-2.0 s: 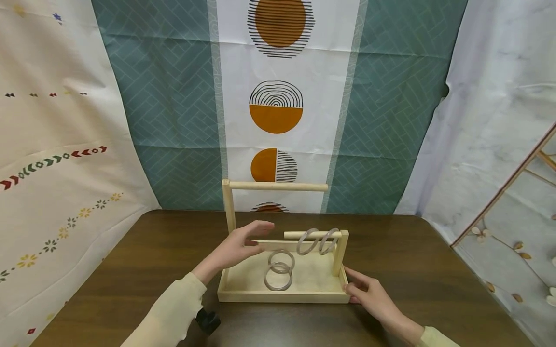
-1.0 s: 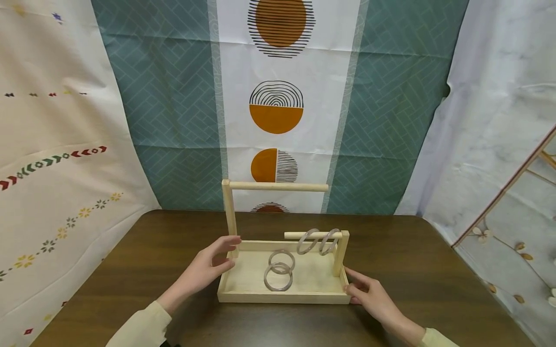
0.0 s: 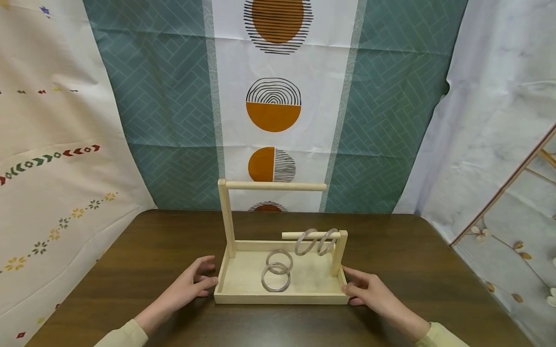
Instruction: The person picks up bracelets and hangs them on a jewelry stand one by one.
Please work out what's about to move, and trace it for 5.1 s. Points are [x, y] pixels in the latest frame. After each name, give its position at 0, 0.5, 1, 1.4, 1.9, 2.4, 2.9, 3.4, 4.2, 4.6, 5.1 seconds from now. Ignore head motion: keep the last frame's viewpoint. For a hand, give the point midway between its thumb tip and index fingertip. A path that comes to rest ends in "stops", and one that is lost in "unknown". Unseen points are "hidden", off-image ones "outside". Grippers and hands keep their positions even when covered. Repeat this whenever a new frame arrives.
translucent pinkish-gray bangle: [275, 279] [275, 279] [275, 279] [275, 279] [275, 279] [275, 279] [274, 280] [257, 278] [250, 278] stops
translucent pinkish-gray bangle: [279, 261] [279, 261] [279, 261] [279, 261] [279, 261] [279, 261] [279, 261] [264, 263] stops
right hand: [340, 278] [340, 277] [340, 278] [341, 276] [309, 284] [278, 276] [267, 275] [253, 272] [243, 274] [239, 277] [241, 282]

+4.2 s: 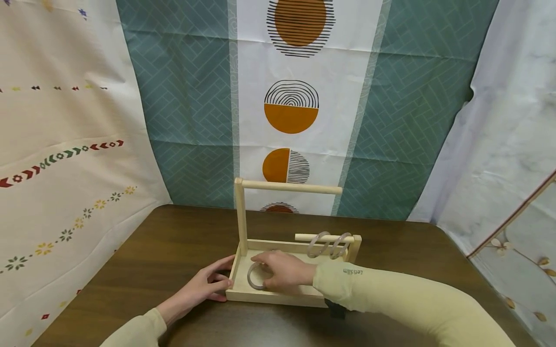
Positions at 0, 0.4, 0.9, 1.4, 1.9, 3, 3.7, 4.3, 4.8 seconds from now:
translucent pinkish-gray bangle: [261, 277] [260, 276] [259, 275] [257, 275] [255, 276] [256, 271] [267, 247] [293, 215] [320, 193]
right hand: [255, 272] [251, 275] [253, 280] [255, 282] [255, 280] [251, 272] [261, 248] [286, 218] [314, 194]

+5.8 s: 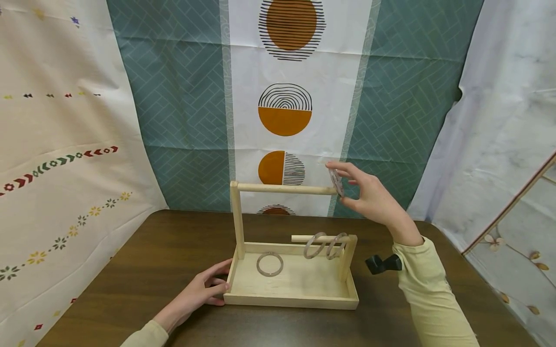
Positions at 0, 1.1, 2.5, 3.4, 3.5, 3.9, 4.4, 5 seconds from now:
translucent pinkish-gray bangle: [337, 183] [315, 196] [295, 199] [283, 198] [281, 198] [275, 198] [269, 196] [268, 195]
right hand: [333, 182] [311, 196] [291, 200] [281, 200] [280, 200] [274, 198] [266, 197] [266, 195]

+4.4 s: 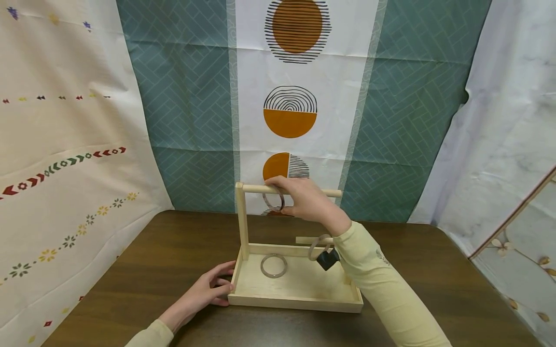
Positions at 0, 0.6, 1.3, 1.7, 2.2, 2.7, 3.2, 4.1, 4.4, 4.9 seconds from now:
right hand: [271, 198] [270, 197] [270, 197] [271, 196] [271, 194] [265, 192] [253, 216] [247, 262] [249, 262] [255, 274]

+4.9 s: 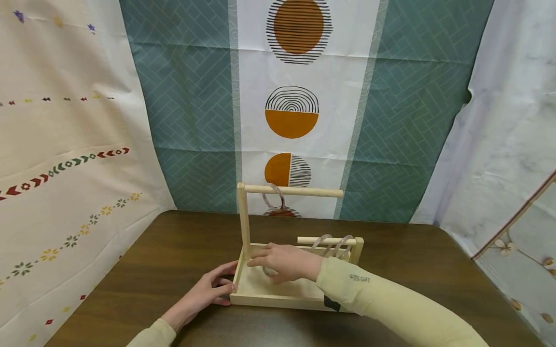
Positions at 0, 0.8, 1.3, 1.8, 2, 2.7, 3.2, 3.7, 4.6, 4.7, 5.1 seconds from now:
translucent pinkish-gray bangle: [275, 266] [273, 266] [269, 273] [266, 276] [266, 277] [266, 278] [266, 279] [266, 279] [261, 274] [261, 274] [266, 262]
right hand: [256, 274] [270, 275] [264, 278] [262, 280] [261, 282] [263, 286] [263, 286] [262, 283] [256, 280] [257, 278] [262, 267]

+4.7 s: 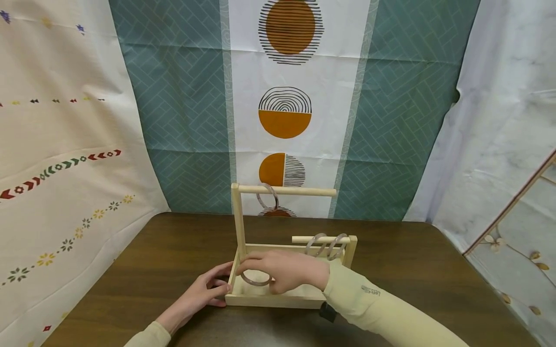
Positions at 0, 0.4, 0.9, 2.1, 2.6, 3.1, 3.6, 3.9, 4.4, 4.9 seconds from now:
translucent pinkish-gray bangle: [256, 274] [260, 262] [279, 236] [325, 198] [337, 187] [342, 185] [341, 187] [338, 189] [327, 192] [316, 194]
right hand: [252, 279] [256, 267] [275, 241] [321, 196] [334, 186] [340, 183] [339, 186] [335, 188] [324, 193] [314, 194]

